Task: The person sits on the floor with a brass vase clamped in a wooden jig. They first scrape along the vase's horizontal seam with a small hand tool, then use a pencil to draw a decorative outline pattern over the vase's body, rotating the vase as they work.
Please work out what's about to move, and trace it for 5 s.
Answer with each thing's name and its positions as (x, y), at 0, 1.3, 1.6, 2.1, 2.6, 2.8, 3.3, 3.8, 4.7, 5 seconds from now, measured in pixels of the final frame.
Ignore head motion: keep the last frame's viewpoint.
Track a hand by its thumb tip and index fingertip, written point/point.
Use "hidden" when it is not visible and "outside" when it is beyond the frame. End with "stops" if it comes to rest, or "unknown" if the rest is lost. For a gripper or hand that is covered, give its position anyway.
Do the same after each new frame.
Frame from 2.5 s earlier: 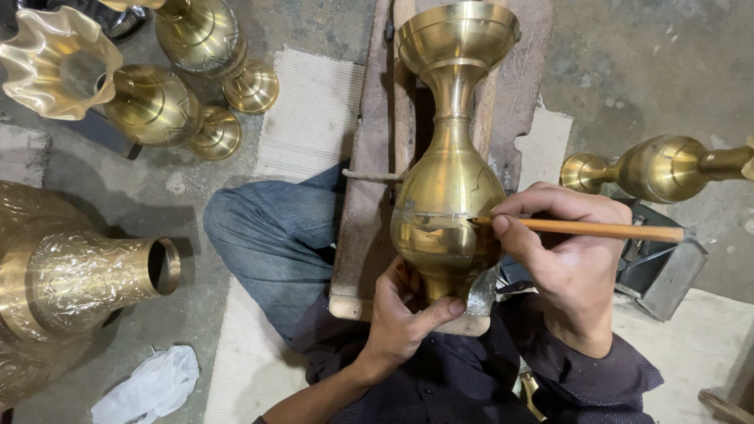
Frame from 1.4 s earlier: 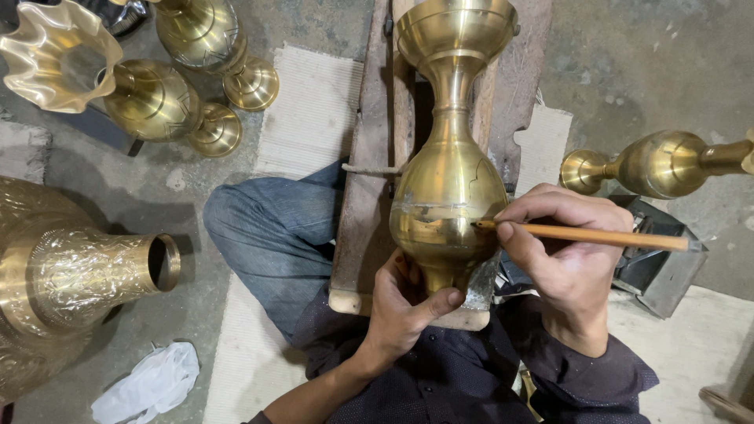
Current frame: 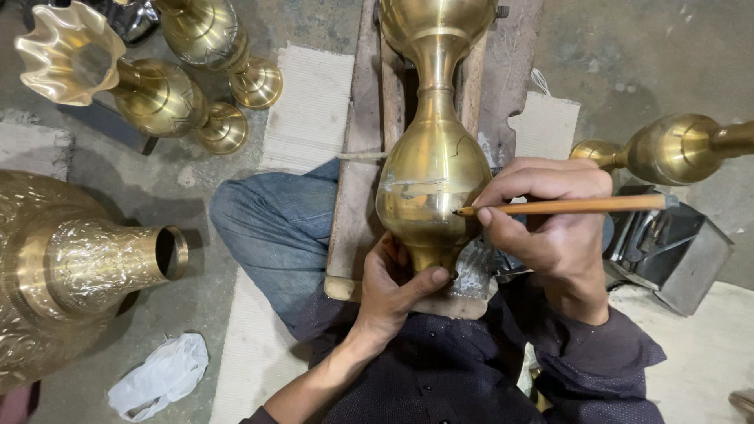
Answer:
smooth brass vase with pencilled outline: (435, 151) (424, 143) (432, 143) (433, 142) (431, 141) (429, 143) (423, 144) (418, 148) stops
orange pencil: (565, 206) (552, 242) (544, 243) (543, 241) (548, 241) (550, 242) (553, 247) (549, 248) (534, 260) (532, 262)
left hand: (442, 272)/(431, 233) (423, 269)/(421, 229) (429, 267)/(430, 233) (430, 267)/(431, 230) (430, 265)/(428, 231) (427, 266)/(429, 233) (419, 269)/(421, 233) (404, 267)/(416, 239) stops
right hand: (485, 211)/(480, 201) (474, 225)/(479, 212) (467, 218)/(474, 205) (465, 218)/(471, 207) (469, 217)/(475, 208) (470, 221)/(474, 212) (477, 231)/(480, 223) (496, 226)/(494, 221) (490, 234)/(490, 227) (488, 235)/(488, 229)

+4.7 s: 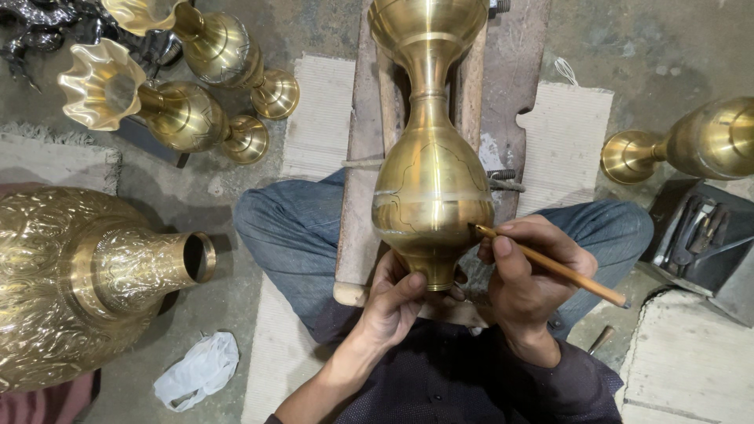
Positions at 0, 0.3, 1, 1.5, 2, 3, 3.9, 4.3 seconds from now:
orange pencil: (550, 264) (549, 266) (543, 280) (522, 297) (555, 243) (555, 248) (558, 251) (558, 258)
left hand: (420, 276)/(433, 240) (421, 274)/(432, 237) (420, 275)/(432, 239) (420, 274)/(434, 241) (407, 279)/(444, 256) (409, 286)/(437, 253) (410, 283)/(448, 257) (416, 283)/(443, 249)
right hand: (502, 237)/(503, 230) (501, 238)/(502, 232) (493, 246)/(498, 242) (470, 260)/(475, 257) (506, 215)/(504, 210) (499, 216)/(499, 210) (496, 221)/(502, 216) (498, 233)/(504, 226)

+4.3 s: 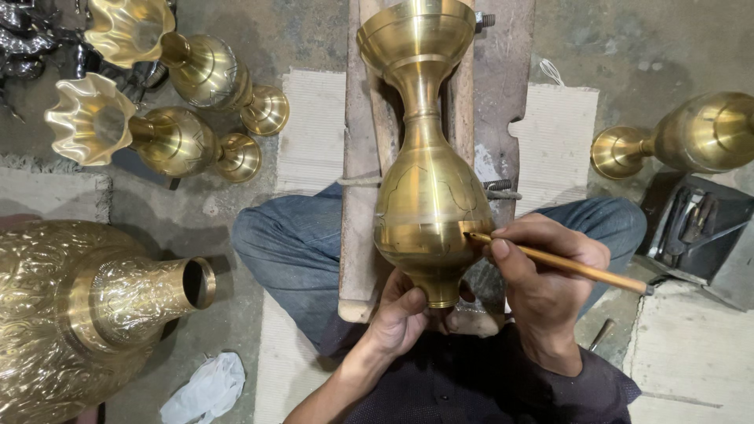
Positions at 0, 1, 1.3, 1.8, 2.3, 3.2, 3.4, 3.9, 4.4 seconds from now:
smooth brass vase with pencilled outline: (428, 171) (441, 168) (443, 168) (433, 178) (403, 188) (422, 175) (420, 174) (401, 185) (404, 187)
orange pencil: (557, 261) (564, 275) (569, 275) (663, 224) (581, 218) (577, 211) (576, 211) (569, 212) (570, 212)
left hand: (418, 294)/(442, 255) (430, 291)/(453, 260) (436, 294)/(454, 263) (428, 303)/(439, 270) (357, 254)/(400, 229) (379, 243)/(414, 251) (376, 246)/(410, 243) (363, 253)/(388, 219) (368, 258)/(393, 222)
right hand: (496, 240)/(501, 233) (494, 250)/(501, 242) (505, 251)/(510, 248) (634, 178)/(633, 175) (565, 177)/(565, 173) (558, 173)/(559, 171) (557, 170)/(559, 169) (552, 174)/(554, 172) (552, 176)/(553, 173)

